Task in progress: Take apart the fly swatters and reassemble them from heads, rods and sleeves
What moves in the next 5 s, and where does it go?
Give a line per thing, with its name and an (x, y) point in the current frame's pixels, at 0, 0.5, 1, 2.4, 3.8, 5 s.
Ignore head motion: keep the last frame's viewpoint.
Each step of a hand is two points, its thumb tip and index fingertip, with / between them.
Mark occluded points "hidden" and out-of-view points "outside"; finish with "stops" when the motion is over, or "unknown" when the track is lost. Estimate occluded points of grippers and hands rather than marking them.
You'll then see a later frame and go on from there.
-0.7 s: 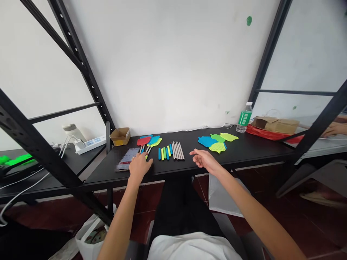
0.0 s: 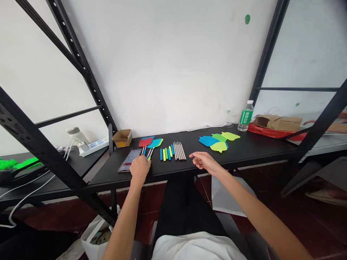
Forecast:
yellow-green swatter head: (159, 142) (158, 140) (168, 137) (256, 156) (176, 142) (146, 135)
metal rod: (151, 152) (151, 151) (163, 143) (201, 152) (201, 187) hidden
yellow-green handle sleeve: (149, 159) (149, 158) (159, 150) (170, 152) (156, 154) (156, 154)
left hand: (149, 161)/(147, 161) (148, 159)/(147, 163) (159, 151)/(157, 155) (155, 145)/(152, 160) (185, 157)/(192, 163) (159, 145)/(162, 146)
right hand: (193, 153)/(190, 158) (192, 154)/(190, 158) (192, 153)/(189, 158) (203, 147)/(205, 161) (188, 159)/(191, 164) unknown

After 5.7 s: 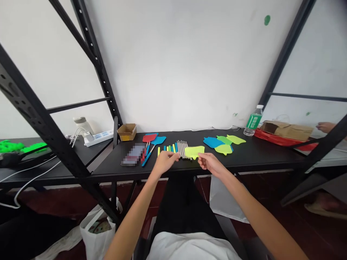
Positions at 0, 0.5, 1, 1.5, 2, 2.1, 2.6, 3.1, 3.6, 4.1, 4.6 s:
yellow-green swatter head: (194, 152) (216, 142) stops
blue swatter head: (159, 140) (159, 140) (158, 141) (200, 133) (241, 152) (242, 153) (249, 155) (267, 165) (209, 128) (204, 129) (201, 131)
metal rod: (152, 148) (152, 148) (154, 149) (186, 143) (212, 153) (213, 152) (215, 153) (212, 150) (225, 166) (218, 165) (219, 167)
blue handle sleeve: (146, 159) (155, 156) (165, 152) (177, 148) (193, 155) (195, 152) (195, 152) (158, 139) (160, 150) stops
left hand: (180, 153)/(180, 160) (152, 155)/(150, 150) (152, 155)/(150, 156) (177, 152)/(178, 150) (192, 158)/(191, 155) (188, 155)/(187, 152) (181, 148)/(174, 159) (149, 137)/(147, 150) (159, 154)/(157, 155) (165, 154)/(162, 152) (167, 158)/(162, 151)
right hand: (198, 153)/(201, 160) (200, 153)/(196, 154) (200, 154)/(196, 155) (200, 149)/(195, 157) (206, 146)/(211, 162) (208, 145)/(215, 160) (208, 146)/(211, 161) (215, 148)/(207, 154) (213, 142)/(208, 145) (210, 144)/(207, 148) (208, 145)/(207, 151)

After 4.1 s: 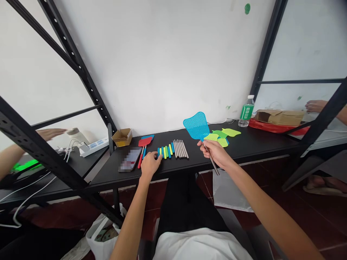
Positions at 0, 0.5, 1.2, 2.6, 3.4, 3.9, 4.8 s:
blue swatter head: (197, 126) (194, 128) (179, 139) (124, 132) (134, 131) (179, 144) (230, 142)
metal rod: (212, 160) (212, 163) (201, 180) (203, 172) (190, 150) (189, 150) (187, 150)
left hand: (161, 155)/(158, 153) (163, 159)/(158, 152) (186, 152)/(192, 158) (138, 140)/(140, 139) (149, 141)/(150, 142) (183, 154)/(184, 161) (150, 158)/(146, 154)
right hand: (202, 141)/(200, 146) (200, 142)/(200, 148) (189, 154)/(192, 159) (196, 150)/(201, 158) (186, 139)/(187, 137) (188, 151)/(191, 162) (215, 140)/(213, 141)

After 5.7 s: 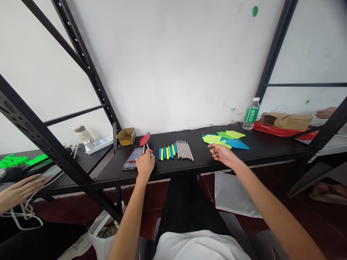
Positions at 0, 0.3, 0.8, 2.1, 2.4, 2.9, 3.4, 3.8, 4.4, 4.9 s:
blue swatter head: (154, 135) (155, 135) (190, 119) (240, 147) (254, 156) (262, 179) (198, 135) (201, 133) (194, 135) (208, 142)
metal rod: (152, 143) (153, 141) (180, 131) (209, 151) (206, 154) (200, 157) (229, 168) (220, 169) (196, 176) (190, 175)
blue handle sleeve: (150, 148) (151, 146) (171, 141) (192, 152) (187, 153) (158, 144) (156, 151) (159, 152) stops
left hand: (150, 155)/(151, 153) (150, 151)/(152, 148) (167, 146)/(168, 144) (179, 152)/(177, 163) (172, 145)/(167, 161) (148, 139)/(146, 153) (154, 154)/(153, 153) (158, 155)/(157, 157) (199, 156)/(202, 166) (193, 159)/(195, 163)
right hand: (211, 144)/(210, 147) (210, 145)/(208, 147) (207, 142)/(203, 147) (204, 146)/(213, 160) (204, 147)/(203, 164) (204, 159)/(197, 163) (205, 148)/(204, 152) (204, 145)/(207, 159) (196, 148)/(193, 159) (193, 154)/(194, 159)

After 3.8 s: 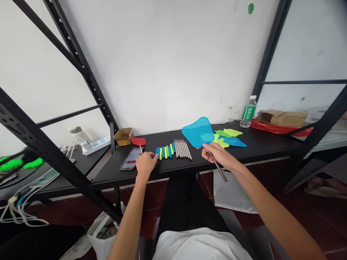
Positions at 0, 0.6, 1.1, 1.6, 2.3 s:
blue swatter head: (198, 132) (191, 134) (206, 141) (211, 133) (199, 145)
metal rod: (218, 167) (194, 175) (188, 174) (182, 174) (173, 175)
left hand: (157, 155)/(155, 157) (197, 155)/(200, 164) (191, 158)/(193, 162) (194, 157)/(197, 167) (180, 148)/(184, 152)
right hand: (202, 144)/(205, 158) (194, 147)/(191, 158) (191, 153)/(192, 158) (202, 140)/(194, 143) (205, 144)/(205, 151)

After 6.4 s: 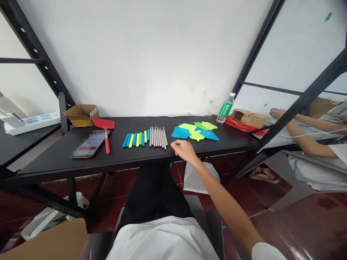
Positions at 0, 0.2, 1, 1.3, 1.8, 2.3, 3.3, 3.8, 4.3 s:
red swatter head: (104, 123) (104, 123) (104, 123) (104, 123) (103, 125) (163, 123) (217, 137) (234, 148) (258, 119)
metal rod: (106, 134) (106, 134) (106, 134) (106, 134) (107, 134) (146, 127) (181, 140) (179, 146) (197, 140)
red handle sleeve: (107, 146) (107, 146) (107, 146) (110, 144) (115, 139) (122, 133) (153, 143) (148, 146) (107, 127)
right hand: (173, 145)/(172, 148) (173, 145)/(172, 148) (169, 150)/(169, 147) (170, 149)/(169, 148) (169, 148)/(170, 149) (170, 140)/(166, 143) (178, 133)/(186, 151) (180, 136)/(175, 158) (197, 130)/(188, 132)

